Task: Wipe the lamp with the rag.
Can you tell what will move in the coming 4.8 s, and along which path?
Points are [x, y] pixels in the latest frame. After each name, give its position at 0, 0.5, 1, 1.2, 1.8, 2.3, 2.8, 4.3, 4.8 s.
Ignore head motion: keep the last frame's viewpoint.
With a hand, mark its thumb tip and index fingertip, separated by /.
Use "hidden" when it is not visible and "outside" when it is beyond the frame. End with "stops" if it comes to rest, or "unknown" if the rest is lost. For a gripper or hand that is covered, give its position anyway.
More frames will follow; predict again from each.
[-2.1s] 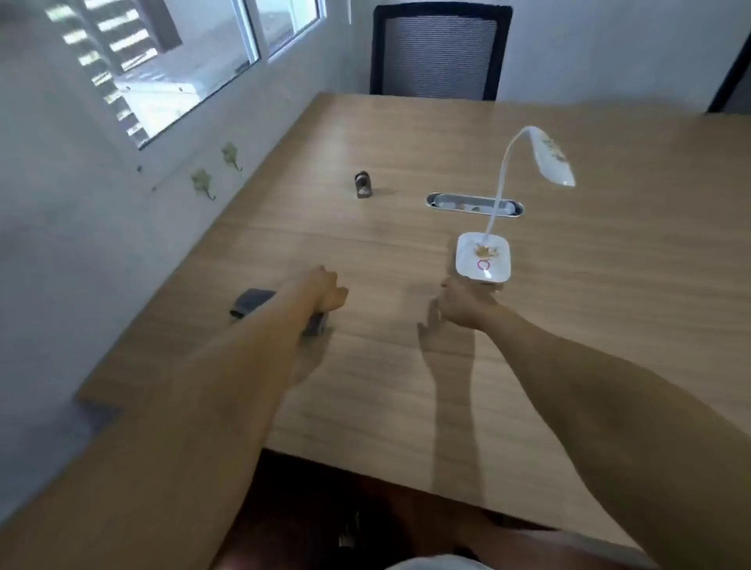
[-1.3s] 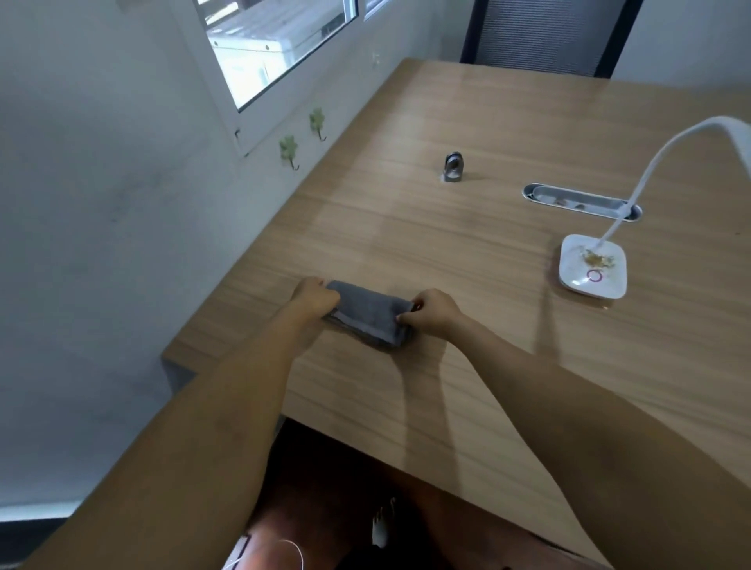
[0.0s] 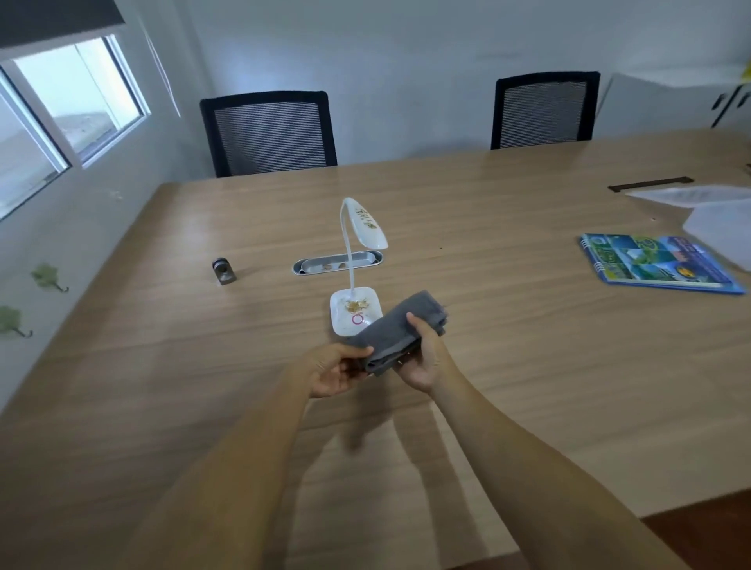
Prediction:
folded gray rag: [397, 333] [431, 280] [368, 181] [377, 204] [381, 192] [426, 215] [370, 211] [426, 252] [376, 279]
left hand: [375, 355]/[372, 353] [346, 329]/[332, 305] [347, 327]/[332, 311] [348, 327]/[332, 310] [348, 327]/[332, 311] [348, 329]/[333, 317] stops
right hand: [402, 314]/[390, 322] [433, 270]/[435, 249] [388, 188]/[361, 171] [404, 209]/[376, 191] [393, 194]/[374, 169] [438, 218]/[420, 202] [404, 216]/[370, 200] [437, 245]/[422, 236] [381, 288]/[378, 277]

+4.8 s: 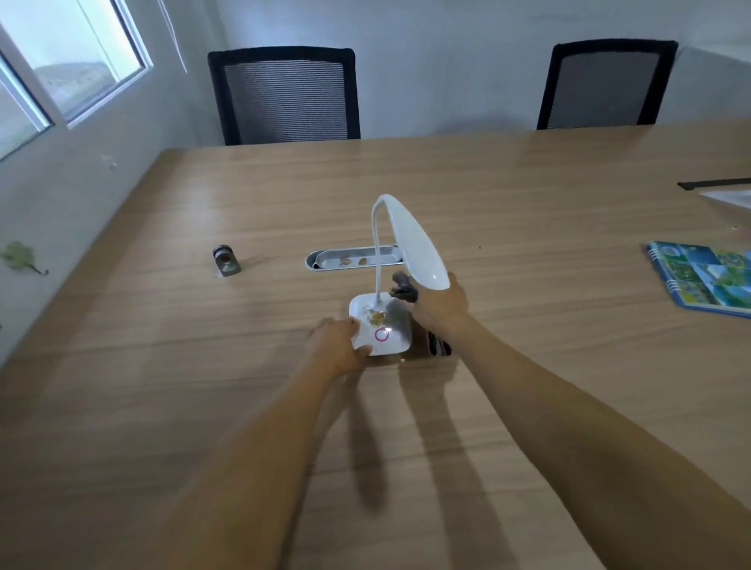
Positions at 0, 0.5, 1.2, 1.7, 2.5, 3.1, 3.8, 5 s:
folded gray rag: [408, 291] [405, 341] [393, 345] [388, 355] [423, 339] [377, 358] [318, 355] [358, 325]
left hand: [369, 346]/[353, 329] [368, 344]/[351, 330] [361, 353]/[351, 328] [361, 352]/[350, 327] [367, 352]/[355, 317] [347, 386]/[351, 373] [312, 361]/[309, 354] [325, 348]/[355, 319]
right hand: [414, 302]/[410, 286] [417, 336]/[390, 330] [398, 338]/[379, 337] [402, 347]/[382, 354] [441, 329]/[426, 320] [404, 357]/[399, 325] [408, 344]/[407, 333] [414, 345]/[394, 321]

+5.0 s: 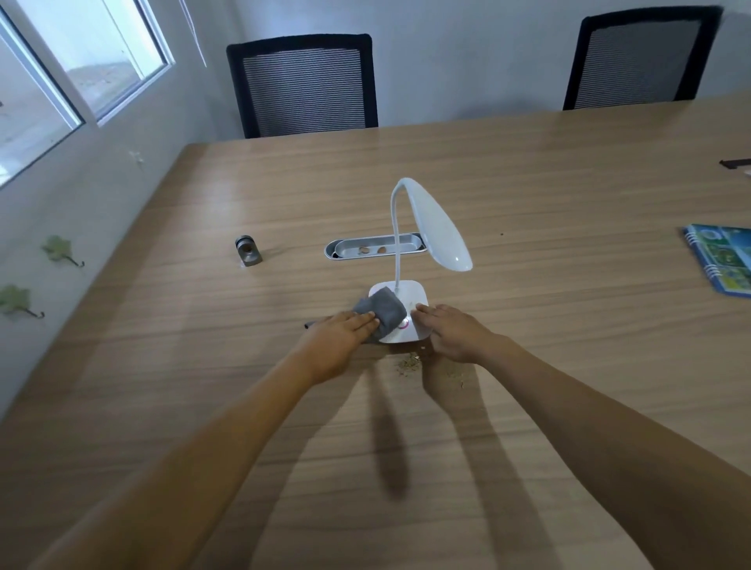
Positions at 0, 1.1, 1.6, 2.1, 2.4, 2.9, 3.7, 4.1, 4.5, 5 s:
folded gray rag: [378, 313] [368, 297] [368, 294] [376, 305] [403, 299] [389, 313] [369, 296] [368, 320] [413, 341] [441, 338]
left hand: [345, 335]/[375, 307] [350, 327]/[360, 293] [344, 330]/[356, 298] [338, 340]/[356, 327] [369, 330]/[385, 315] [352, 342]/[369, 332] [351, 328]/[362, 297] [336, 343]/[364, 315] [404, 341]/[416, 342] [421, 332]/[413, 342]
right hand: [435, 333]/[414, 309] [431, 330]/[412, 311] [431, 328]/[411, 311] [431, 325]/[415, 318] [434, 347]/[425, 323] [443, 340]/[424, 322] [445, 341]/[424, 322] [445, 335]/[428, 314] [440, 319]/[417, 348] [451, 330]/[436, 330]

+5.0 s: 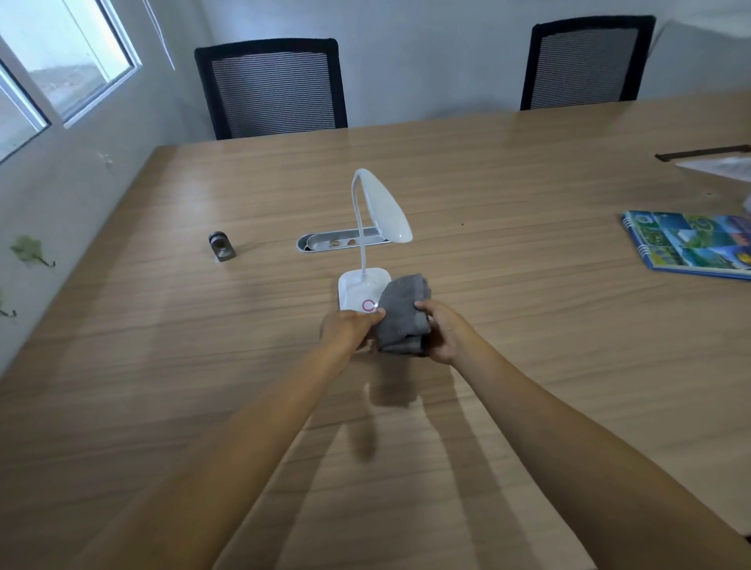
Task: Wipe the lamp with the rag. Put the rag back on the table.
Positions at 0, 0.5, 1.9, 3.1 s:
folded gray rag: [402, 315] [398, 271] [409, 324] [165, 462]
left hand: [384, 310]/[378, 320] [358, 316]/[345, 296] [374, 353]/[369, 335] [146, 487]/[120, 484]
right hand: [411, 307]/[399, 308] [406, 280]/[400, 263] [420, 317]/[418, 303] [211, 403]/[207, 402]

